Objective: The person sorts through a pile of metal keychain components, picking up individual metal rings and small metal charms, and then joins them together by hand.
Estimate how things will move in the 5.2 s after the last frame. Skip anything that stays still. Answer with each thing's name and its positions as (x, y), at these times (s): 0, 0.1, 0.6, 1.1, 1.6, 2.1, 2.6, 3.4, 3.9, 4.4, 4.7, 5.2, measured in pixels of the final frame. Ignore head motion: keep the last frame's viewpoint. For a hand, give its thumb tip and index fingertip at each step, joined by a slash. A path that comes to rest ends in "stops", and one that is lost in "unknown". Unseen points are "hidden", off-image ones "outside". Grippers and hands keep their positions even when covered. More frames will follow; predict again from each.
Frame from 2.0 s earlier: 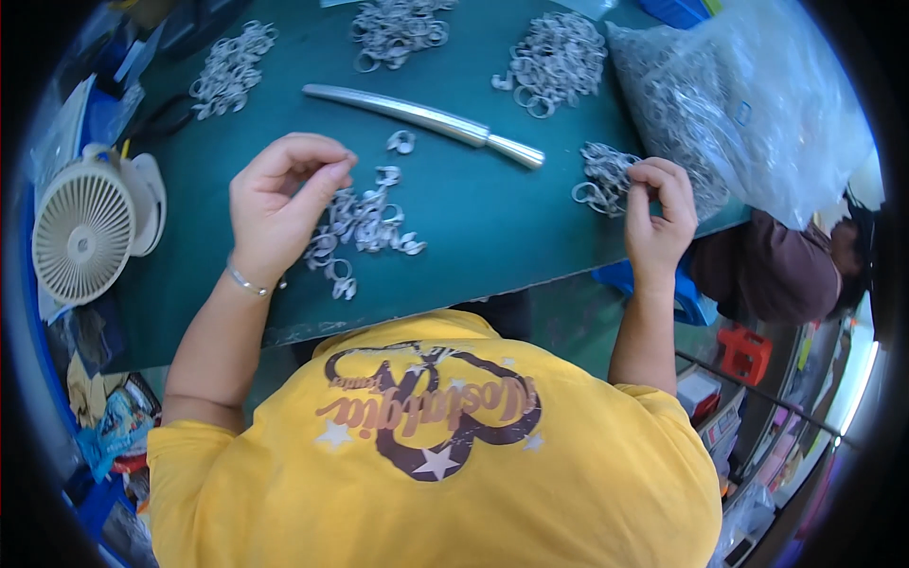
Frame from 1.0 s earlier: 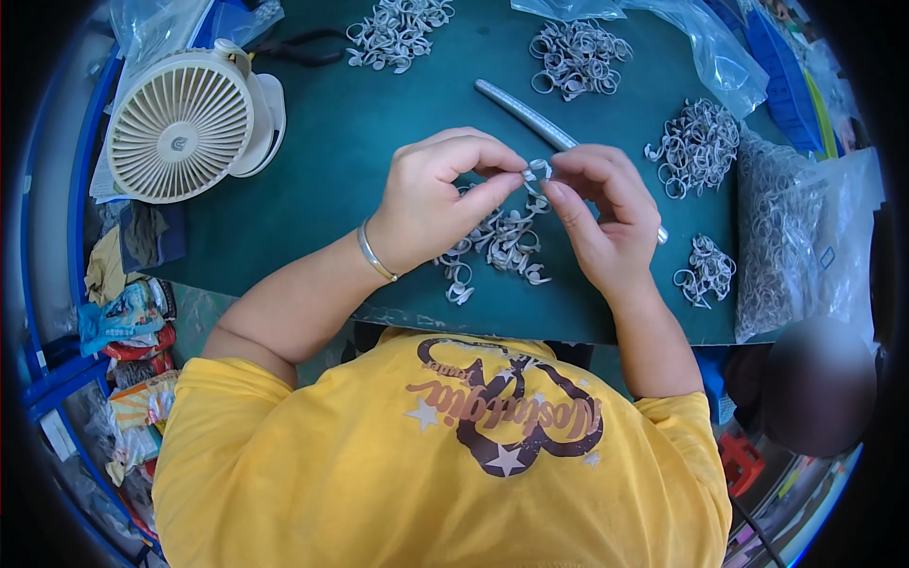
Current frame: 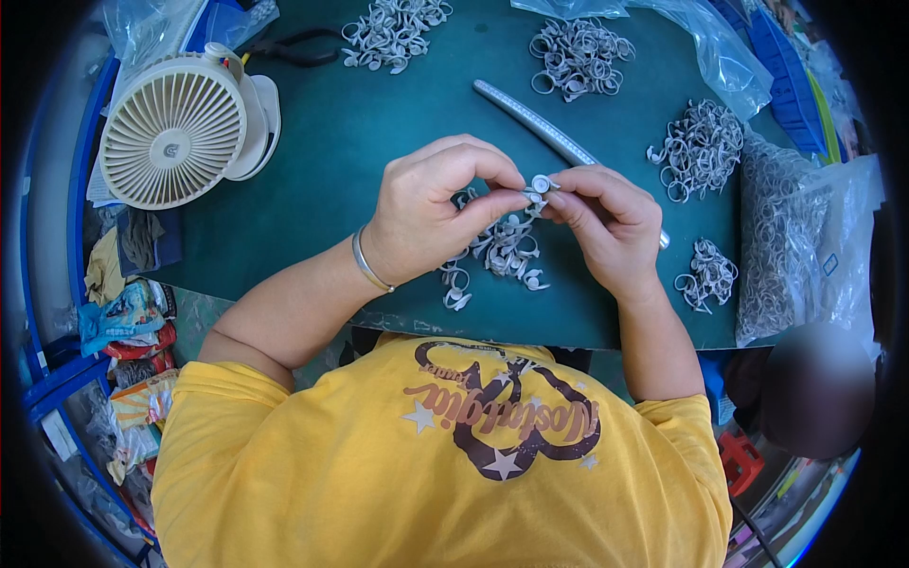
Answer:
silver metal ring with round charm: (540, 189) (540, 190) (546, 185) (541, 185) (543, 190) (538, 188) (534, 187) (528, 209) (522, 209) (651, 246) (701, 261) hidden
left hand: (515, 200)/(513, 180) (516, 201)/(516, 178) (522, 202)/(520, 187) (516, 198)/(516, 186) (517, 201)/(516, 187) (515, 191)/(516, 182) (514, 188)/(515, 180) (503, 213)/(497, 197) (501, 206)/(505, 196) (487, 218)/(487, 201) (488, 275)/(500, 246) (488, 250)/(489, 222)
right hand: (549, 196)/(548, 184) (550, 194)/(548, 184) (552, 193)/(545, 181) (550, 189)/(543, 183) (552, 189)/(544, 182) (549, 187)/(543, 178) (547, 185)/(540, 177) (551, 203)/(533, 181) (540, 208)/(520, 187) (659, 256)/(665, 243) (703, 284)/(704, 264) (550, 214)/(544, 194)

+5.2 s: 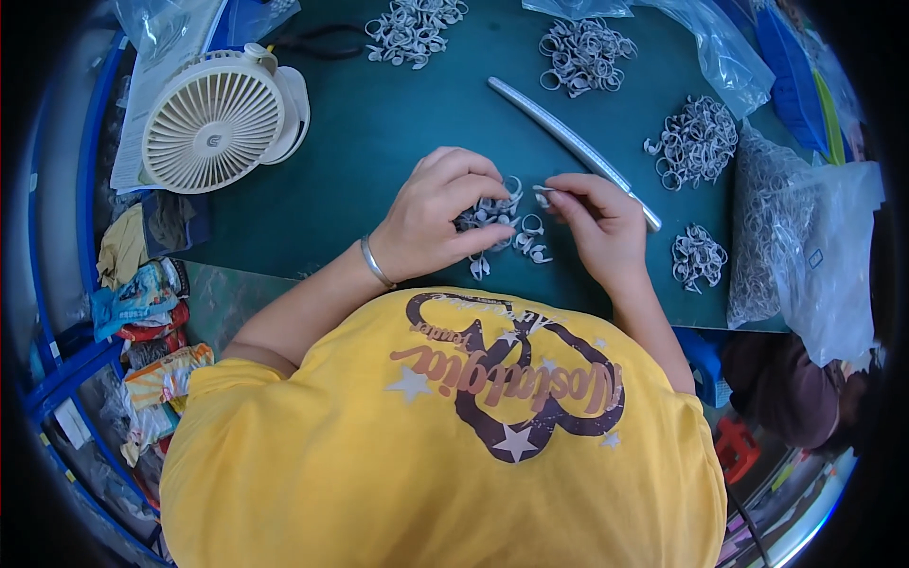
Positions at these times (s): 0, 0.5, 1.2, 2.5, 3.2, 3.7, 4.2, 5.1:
silver metal ring with round charm: (543, 196) (537, 195) (541, 201) (408, 21) hidden hidden hidden hidden
silver metal ring with round charm: hidden hidden hidden (524, 199) (543, 190) (543, 192) (543, 188) (710, 144)
left hand: (499, 228)/(500, 204) (525, 208)/(525, 182) (524, 210)/(536, 185) (407, 16)/(404, 11) (533, 212)/(529, 181) (531, 208)/(540, 162) (522, 202)/(528, 184) (469, 289)/(493, 222)
right hand: (554, 198)/(549, 180) (544, 208)/(537, 195) (544, 217)/(538, 198) (538, 202)/(540, 191) (550, 191)/(547, 178) (553, 201)/(547, 187) (559, 197)/(557, 184) (721, 147)/(723, 139)

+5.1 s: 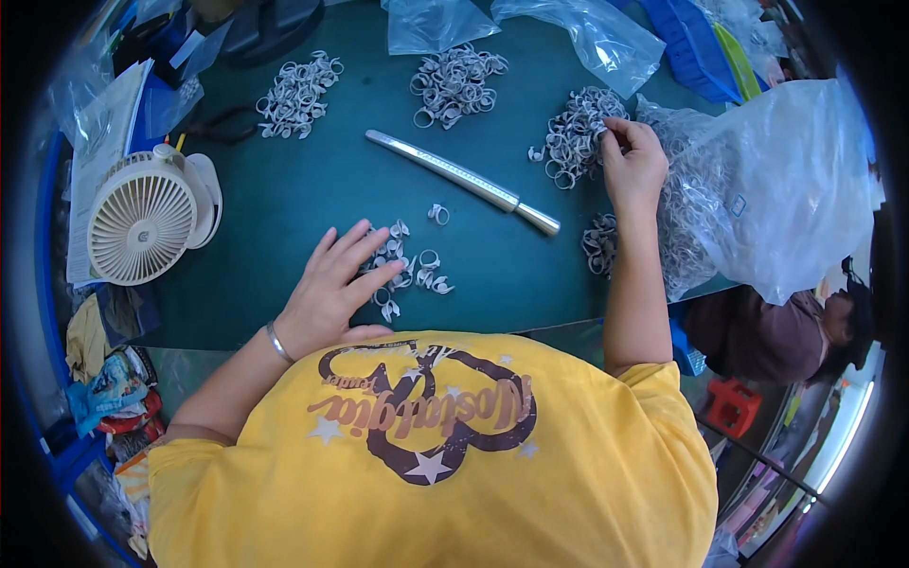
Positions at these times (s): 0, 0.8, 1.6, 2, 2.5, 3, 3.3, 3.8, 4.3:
silver metal ring with round charm: (439, 214) (439, 224) (434, 240) (433, 236) (426, 230) (433, 239) (431, 242) (424, 233) (401, 219)
left hand: (390, 330)/(395, 264) (413, 250)/(411, 215) (417, 252)/(415, 244) (415, 251)/(407, 235) (411, 242)/(407, 233) (415, 253)/(412, 241) (415, 252)/(411, 236) (404, 240)/(408, 229) (385, 221)/(390, 213)
right hand: (611, 130)/(612, 122) (441, 234)/(432, 208) (438, 245)/(438, 197) (432, 259)/(436, 242) (438, 237)/(437, 223) (443, 246)/(440, 232) (442, 247)/(438, 235) (434, 249)/(431, 235) (426, 239)/(418, 227)

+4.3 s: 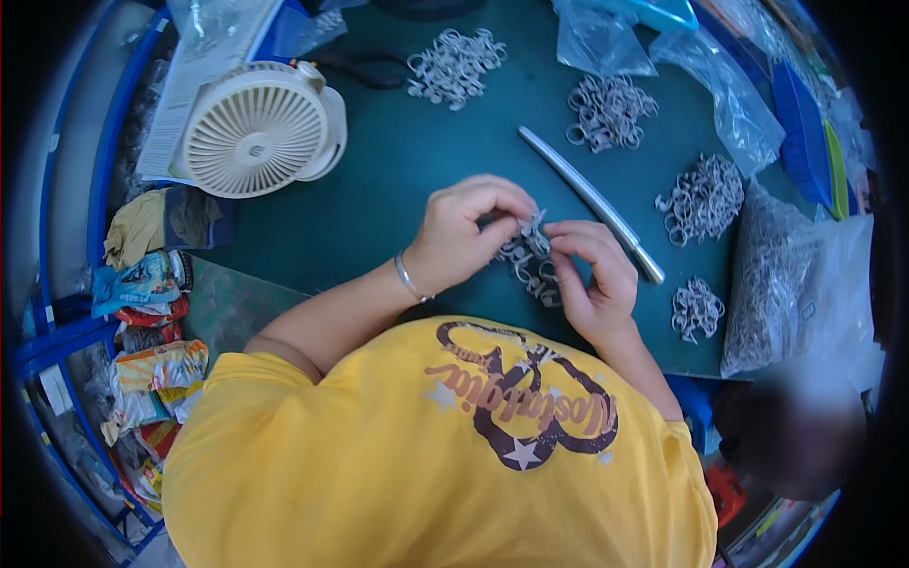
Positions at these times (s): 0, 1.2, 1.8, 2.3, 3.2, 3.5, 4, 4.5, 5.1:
silver metal ring with round charm: hidden (561, 241) (561, 247) (533, 245) (551, 235) (546, 252) (553, 247) (553, 244) (556, 237)
left hand: (518, 220)/(527, 214) (550, 252)/(554, 235) (549, 251)/(552, 237) (519, 236)/(526, 219) (530, 234)/(535, 224) (535, 239)/(541, 234) (539, 249)/(547, 234) (538, 251)/(547, 241) (537, 241)/(546, 223)
right hand: (555, 251)/(556, 239) (566, 260)/(564, 237) (574, 250)/(564, 243) (550, 252)/(553, 243) (565, 245)/(558, 242) (555, 261)/(556, 257) (567, 253)/(553, 258) (551, 258)/(558, 252) (559, 253)/(569, 244)

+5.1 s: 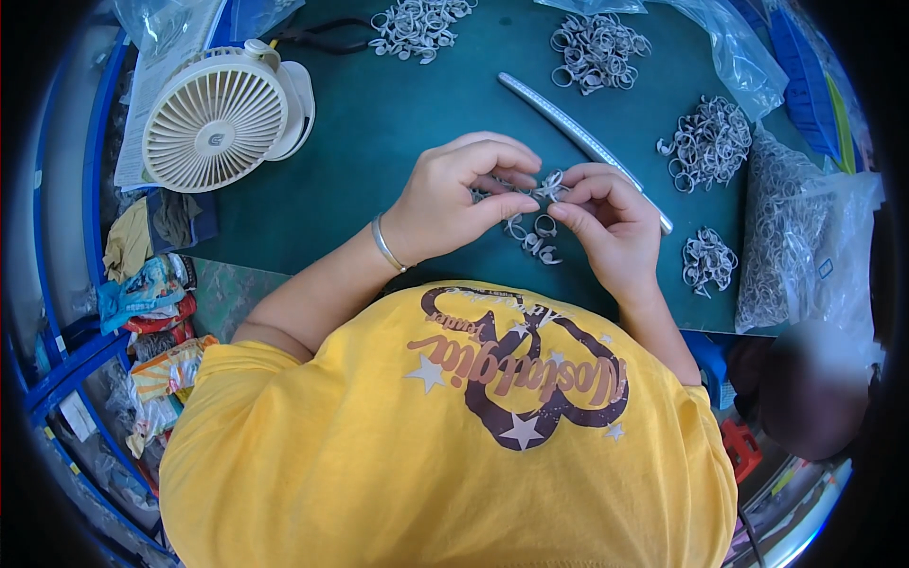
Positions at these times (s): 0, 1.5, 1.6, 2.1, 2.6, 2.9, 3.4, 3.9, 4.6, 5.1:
silver metal ring with round charm: (548, 189) (542, 195) (544, 196) (548, 193) (554, 188) (580, 186) (561, 205) (547, 204) (706, 265) hidden
left hand: (528, 195)/(536, 175) (522, 206)/(524, 197) (529, 207)/(527, 192) (521, 200)/(524, 189) (520, 190)/(529, 183) (528, 229)/(539, 227) (526, 217)/(525, 213) (535, 195)/(531, 185) (494, 163)/(500, 153) (507, 196)/(513, 168)
right hand: (554, 206)/(564, 195) (546, 218)/(554, 201) (550, 214)/(560, 204) (555, 207)/(562, 196) (565, 185)/(558, 165) (570, 180)/(558, 168) (554, 198)/(548, 189) (541, 214)/(541, 183) (710, 270)/(712, 265) (558, 190)/(558, 180)

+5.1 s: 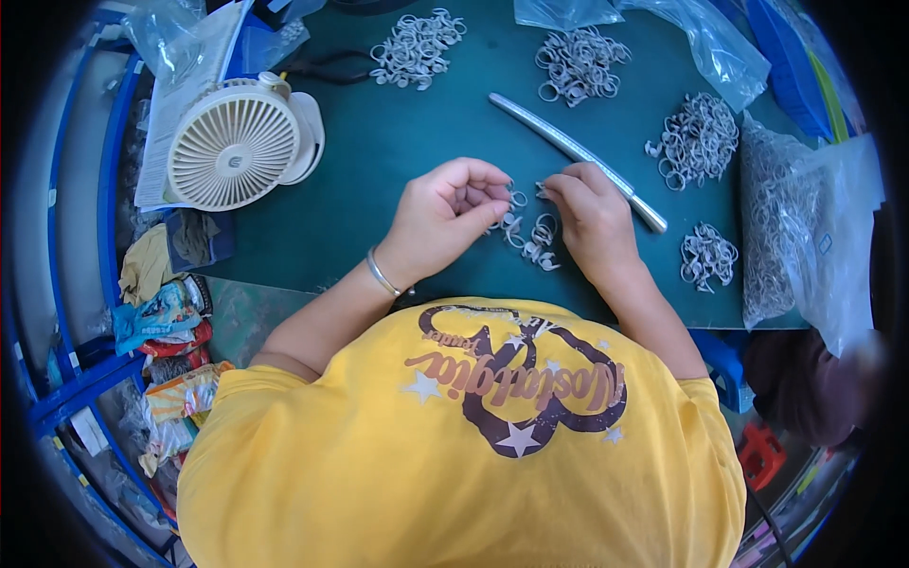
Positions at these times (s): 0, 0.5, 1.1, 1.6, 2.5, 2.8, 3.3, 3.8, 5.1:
silver metal ring with round charm: (543, 190) (540, 195) (532, 217) (536, 214) (531, 205) (532, 213) (530, 208) stops
left hand: (501, 206)/(505, 179) (512, 207)/(514, 175) (513, 219)/(516, 208) (510, 211)/(517, 200) (517, 222)/(518, 211) (518, 228)/(519, 219) (514, 224)/(517, 215) (512, 218)/(515, 208) (516, 215)/(511, 206)
right hand: (551, 197)/(550, 188) (553, 204)/(552, 201) (539, 230)/(539, 222) (545, 224)/(537, 215) (543, 200)/(533, 196) (541, 204)/(531, 202) (540, 205)/(534, 200) (539, 208)/(545, 200) (534, 206)/(527, 201)

